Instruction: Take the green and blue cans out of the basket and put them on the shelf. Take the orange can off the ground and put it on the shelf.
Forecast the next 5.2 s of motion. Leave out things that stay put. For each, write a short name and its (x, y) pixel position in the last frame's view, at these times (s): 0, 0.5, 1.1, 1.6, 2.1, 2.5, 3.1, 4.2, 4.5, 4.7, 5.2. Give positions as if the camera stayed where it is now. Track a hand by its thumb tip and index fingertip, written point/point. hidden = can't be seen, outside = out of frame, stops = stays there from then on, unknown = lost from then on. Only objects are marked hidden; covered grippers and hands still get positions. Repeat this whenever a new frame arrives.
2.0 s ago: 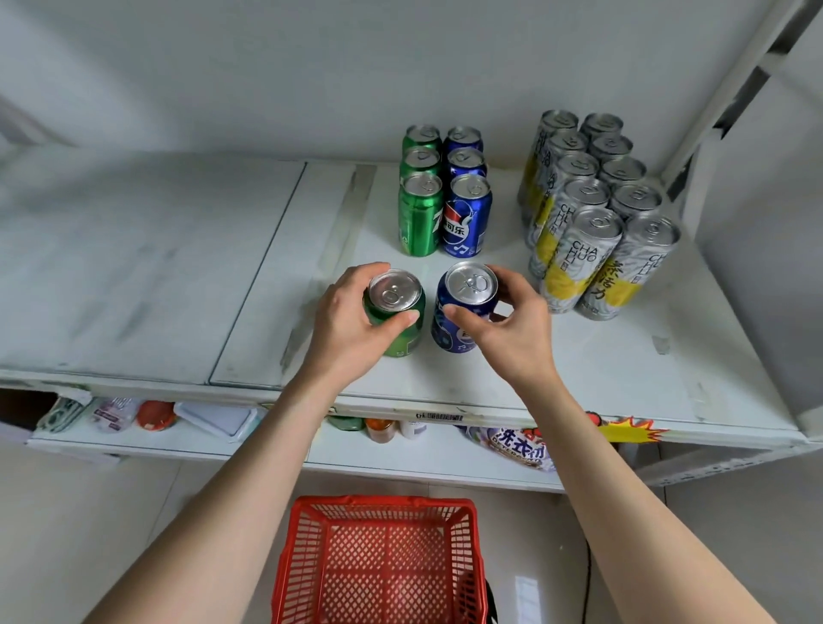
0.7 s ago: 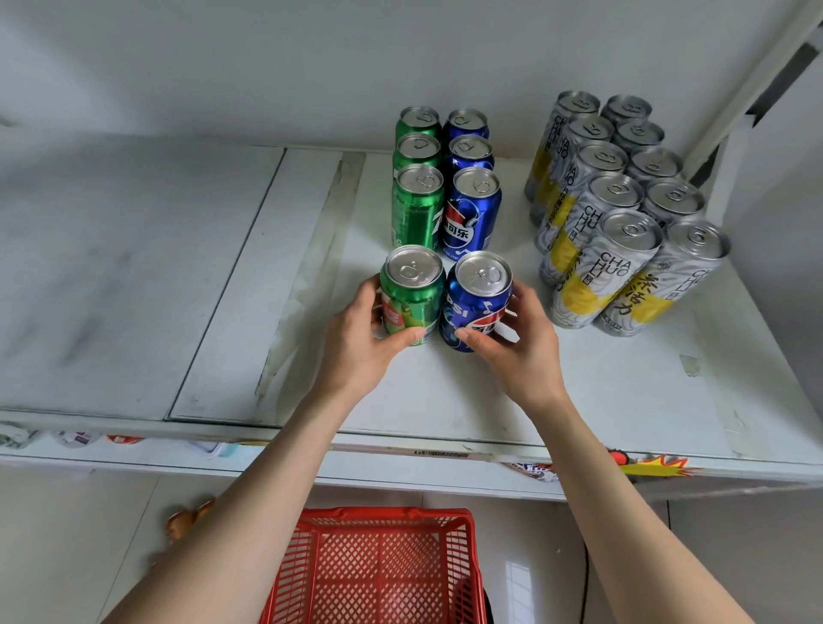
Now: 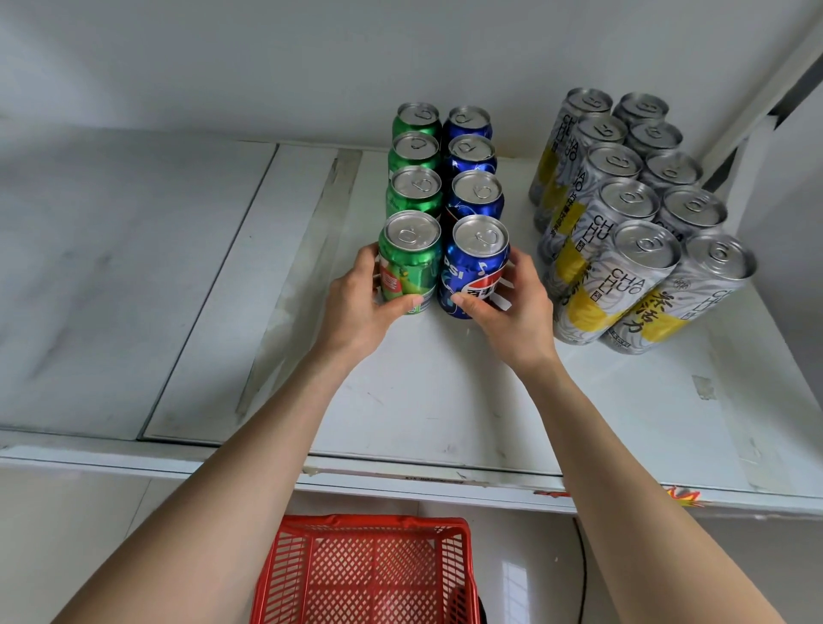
left hand: (422, 299)/(393, 257) (422, 296)/(391, 254) (377, 360)/(333, 299) (252, 604)/(196, 489) outside outside outside outside (71, 587)/(71, 545) (123, 564)/(121, 532) (171, 538)/(161, 516)
right hand: (454, 295)/(495, 247) (455, 293)/(496, 247) (447, 364)/(493, 312) (367, 589)/(438, 492) outside outside outside outside/(47, 619) (107, 588)/(150, 551) (156, 564)/(188, 530) (196, 535)/(220, 514)

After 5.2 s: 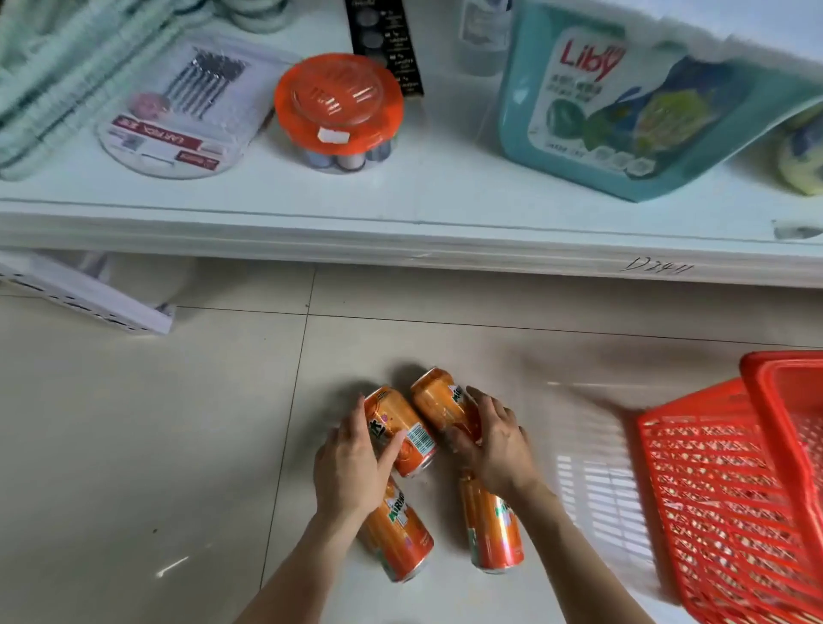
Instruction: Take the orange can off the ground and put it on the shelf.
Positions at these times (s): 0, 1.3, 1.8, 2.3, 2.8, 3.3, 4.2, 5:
orange Mirinda can: (400, 428) (364, 437) hidden hidden hidden hidden hidden hidden
left hand: (403, 428)/(358, 393) (383, 444)/(362, 411) unknown
right hand: (448, 422)/(468, 386) (438, 426)/(445, 407) unknown

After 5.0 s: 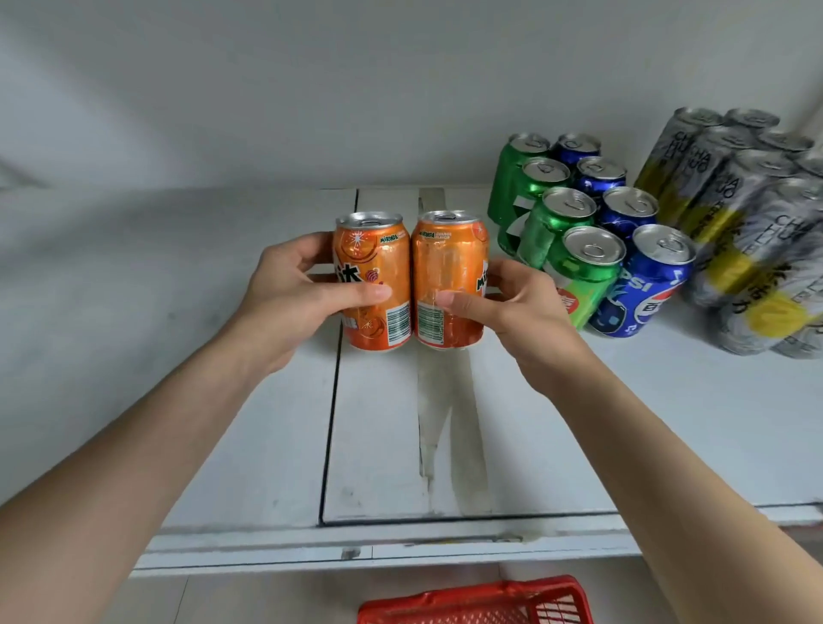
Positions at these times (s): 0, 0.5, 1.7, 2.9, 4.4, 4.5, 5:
orange Mirinda can: (373, 280) (368, 240) (379, 186) (369, 190) stops
orange Mirinda can: (449, 279) (432, 243) (432, 190) (415, 199) stops
left hand: (388, 296)/(368, 246) (384, 261)/(361, 209) (389, 206)/(368, 166) (322, 378)/(295, 306) outside outside outside
right hand: (439, 297)/(454, 264) (415, 267)/(445, 231) (416, 216)/(449, 185) (395, 366)/(441, 300) outside outside outside

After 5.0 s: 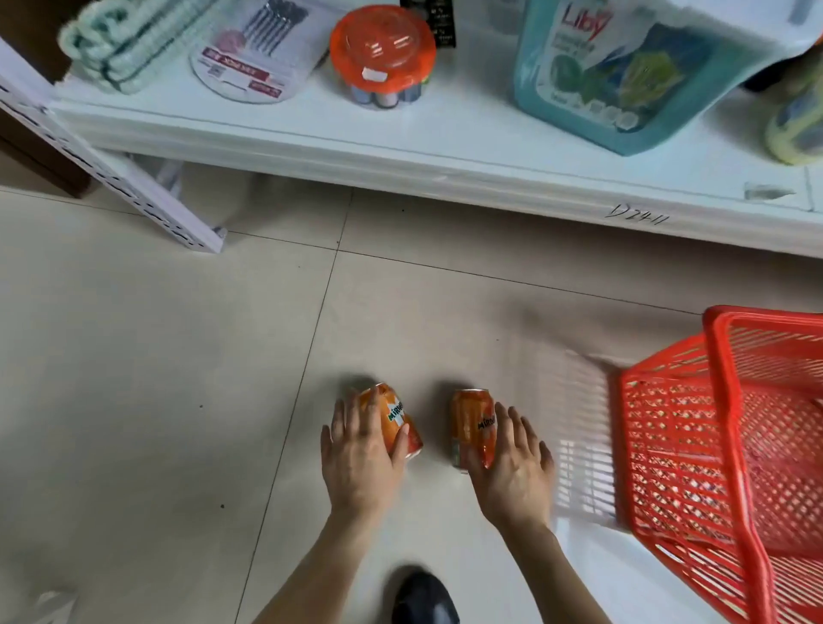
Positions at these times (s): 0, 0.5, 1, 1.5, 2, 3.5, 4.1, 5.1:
orange Mirinda can: (391, 419) (395, 422) (385, 428) (344, 469) hidden hidden hidden hidden
orange Mirinda can: (472, 426) (466, 430) (467, 429) (481, 452) hidden hidden hidden hidden
left hand: (404, 429)/(373, 392) (409, 411)/(360, 381) (403, 420)/(371, 402) (376, 471)/(320, 407) unknown
right hand: (466, 436)/(502, 402) (452, 427)/(476, 416) (453, 422)/(480, 415) (468, 445)/(500, 423) unknown

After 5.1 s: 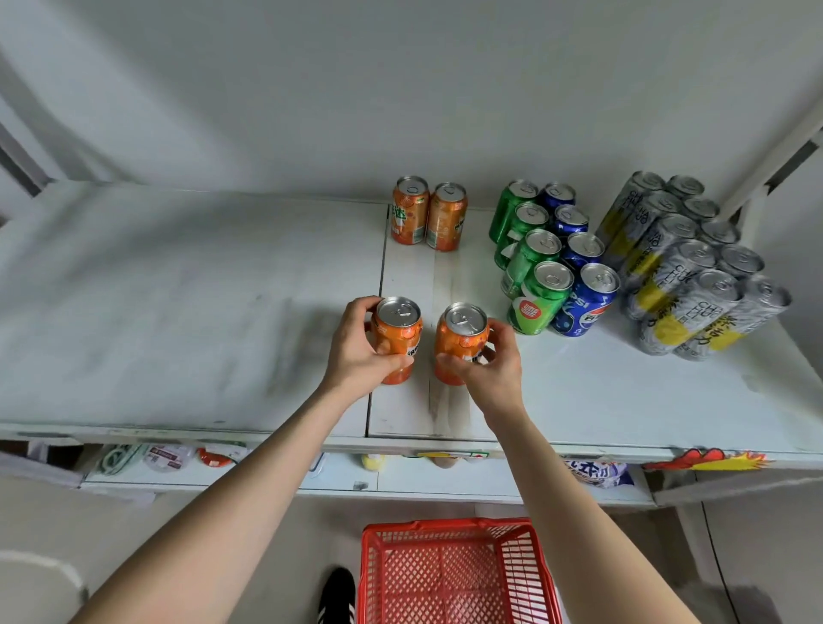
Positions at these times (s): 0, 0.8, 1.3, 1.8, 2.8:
orange Mirinda can: (396, 338) (404, 305) (408, 276) (407, 245) (407, 235)
orange Mirinda can: (460, 342) (456, 312) (454, 283) (450, 253) (448, 241)
left hand: (412, 361)/(384, 303) (415, 339)/(392, 286) (418, 307)/(395, 258) (416, 273)/(394, 229) (408, 263)/(385, 229)
right hand: (443, 359)/(474, 325) (438, 338)/(469, 297) (436, 312)/(466, 270) (432, 275)/(465, 240) (431, 265)/(468, 236)

